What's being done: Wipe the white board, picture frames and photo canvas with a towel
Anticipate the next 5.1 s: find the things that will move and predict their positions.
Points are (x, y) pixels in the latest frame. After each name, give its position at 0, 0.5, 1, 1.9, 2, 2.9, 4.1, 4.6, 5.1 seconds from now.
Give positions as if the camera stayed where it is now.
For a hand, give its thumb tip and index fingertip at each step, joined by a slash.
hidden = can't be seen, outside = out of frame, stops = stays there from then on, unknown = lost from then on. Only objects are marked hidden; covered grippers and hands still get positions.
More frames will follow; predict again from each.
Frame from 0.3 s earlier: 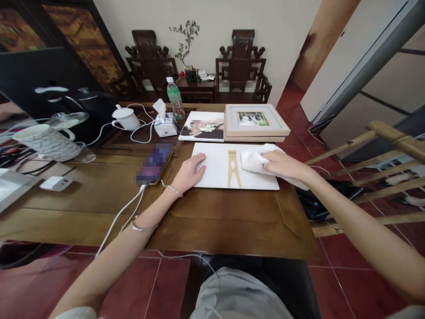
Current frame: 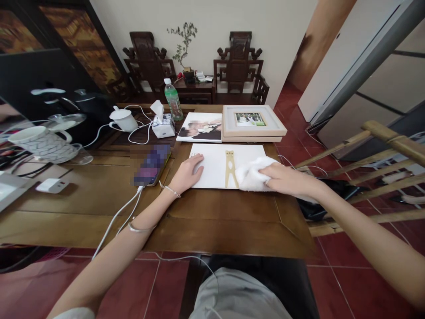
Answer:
white towel: (258, 175) (249, 147) (260, 184) (236, 183) (234, 177) (230, 176) (221, 149) (223, 166) (243, 155)
left hand: (203, 167)/(206, 159) (203, 167)/(206, 160) (204, 167)/(207, 160) (204, 166)/(206, 160) (203, 166)/(206, 160) (201, 165)/(206, 157) (194, 154)/(202, 150) (197, 157)/(202, 153) (202, 165)/(206, 161)
right hand: (269, 181)/(267, 184) (252, 148)/(246, 149) (265, 189)/(260, 193) (237, 200)/(231, 206) (234, 190)/(229, 194) (228, 190)/(222, 196) (210, 159)/(203, 159) (218, 175)/(217, 179) unknown

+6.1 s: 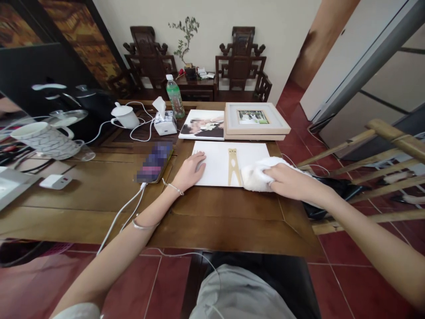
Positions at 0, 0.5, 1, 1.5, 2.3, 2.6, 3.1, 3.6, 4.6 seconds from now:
white towel: (263, 175) (255, 145) (268, 185) (246, 146) (239, 150) (235, 156) (232, 157) (235, 169) (219, 178)
left hand: (205, 164)/(208, 159) (205, 164)/(207, 158) (205, 164)/(208, 159) (205, 164)/(208, 157) (205, 164)/(208, 155) (205, 164)/(209, 155) (205, 164)/(209, 156) (204, 163)/(208, 154) (194, 148)/(202, 147)
right hand: (271, 181)/(270, 185) (257, 144)/(254, 144) (274, 193)/(273, 197) (245, 146)/(240, 146) (236, 154)/(231, 156) (232, 171)/(224, 174) (228, 166)/(225, 170) (230, 185)/(221, 190) (220, 196)/(215, 202)

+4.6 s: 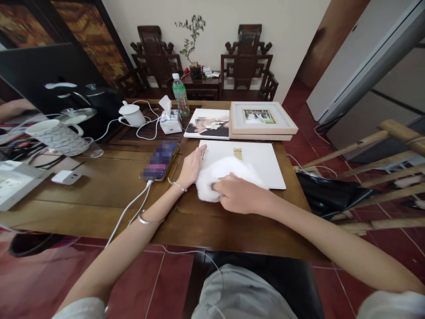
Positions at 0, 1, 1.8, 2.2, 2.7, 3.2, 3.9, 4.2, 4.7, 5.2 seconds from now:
white towel: (224, 177) (247, 144) (263, 156) (267, 155) (271, 171) (249, 155) (241, 145) (244, 172) (239, 149) (222, 170)
left hand: (199, 147)/(207, 146) (211, 165)/(217, 159) (211, 165)/(216, 159) (211, 165)/(216, 159) (211, 165)/(216, 158) (211, 165)/(215, 155) (211, 165)/(215, 156) (211, 165)/(215, 156) (211, 161)/(215, 154) (195, 147)/(206, 142)
right hand: (225, 196)/(220, 202) (246, 141)/(240, 140) (270, 162)/(265, 164) (269, 160)/(264, 162) (278, 174)/(273, 175) (245, 171)/(237, 173) (233, 154)/(225, 155) (236, 194)/(224, 195) (227, 157)/(221, 156) (224, 189)/(220, 194)

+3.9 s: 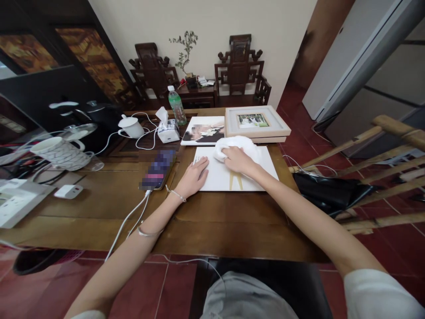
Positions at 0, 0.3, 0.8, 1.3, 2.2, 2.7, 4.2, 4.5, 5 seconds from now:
white towel: (236, 150) (240, 176) (234, 154) (218, 176) (223, 149) (267, 173) (258, 153) (261, 154) (264, 170)
left hand: (207, 171)/(211, 162) (208, 171)/(212, 162) (207, 167)/(211, 160) (190, 155)/(201, 149) (209, 171)/(212, 164) stops
right hand: (228, 159)/(221, 160) (233, 199)/(221, 200) (223, 162)/(217, 162) (221, 194)/(217, 199) (216, 151)/(214, 151) (279, 186)/(276, 190) (263, 156)/(257, 156) (262, 165)/(260, 168) (273, 175)/(269, 176)

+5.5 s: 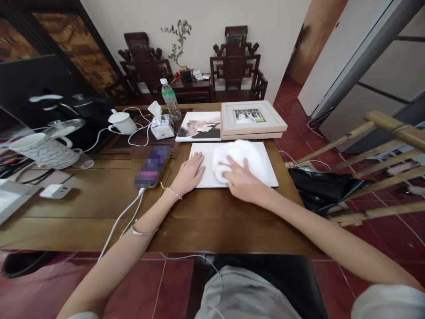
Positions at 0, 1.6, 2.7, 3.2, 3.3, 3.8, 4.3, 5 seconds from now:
white towel: (238, 161) (231, 151) (211, 176) (222, 147) (207, 145) (245, 145) (264, 175) (257, 157)
left hand: (204, 167)/(206, 157) (202, 166)/(205, 157) (183, 150)/(196, 144) (204, 167)/(210, 160) stops
right hand: (235, 183)/(221, 183) (229, 170)/(213, 166) (213, 197)/(200, 202) (208, 153)/(203, 154) (196, 152)/(193, 153) (243, 141)/(236, 140) (283, 191)/(268, 198) (267, 168)/(253, 167)

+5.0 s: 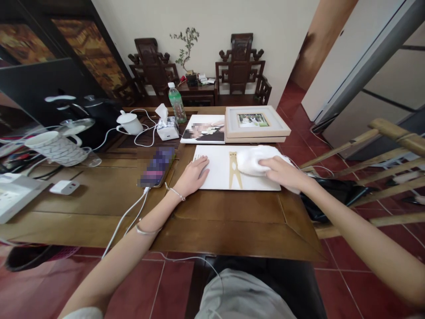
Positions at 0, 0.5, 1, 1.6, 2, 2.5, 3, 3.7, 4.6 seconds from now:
white towel: (260, 160) (258, 162) (263, 173) (250, 152) (242, 167) (235, 154) (239, 179) (232, 158) (212, 161)
left hand: (208, 170)/(212, 162) (207, 169)/(211, 162) (207, 169)/(210, 162) (207, 169)/(210, 162) (207, 169)/(210, 162) (208, 170)/(211, 162) (207, 169)/(210, 161) (204, 167)/(208, 158) (182, 150)/(195, 145)
right hand: (270, 172)/(256, 171) (270, 174)/(260, 176) (275, 192)/(257, 189) (251, 160)/(239, 157) (245, 189)/(225, 188) (238, 167)/(222, 167) (240, 200)/(220, 199) (227, 176)/(213, 173) (207, 179)/(195, 179)

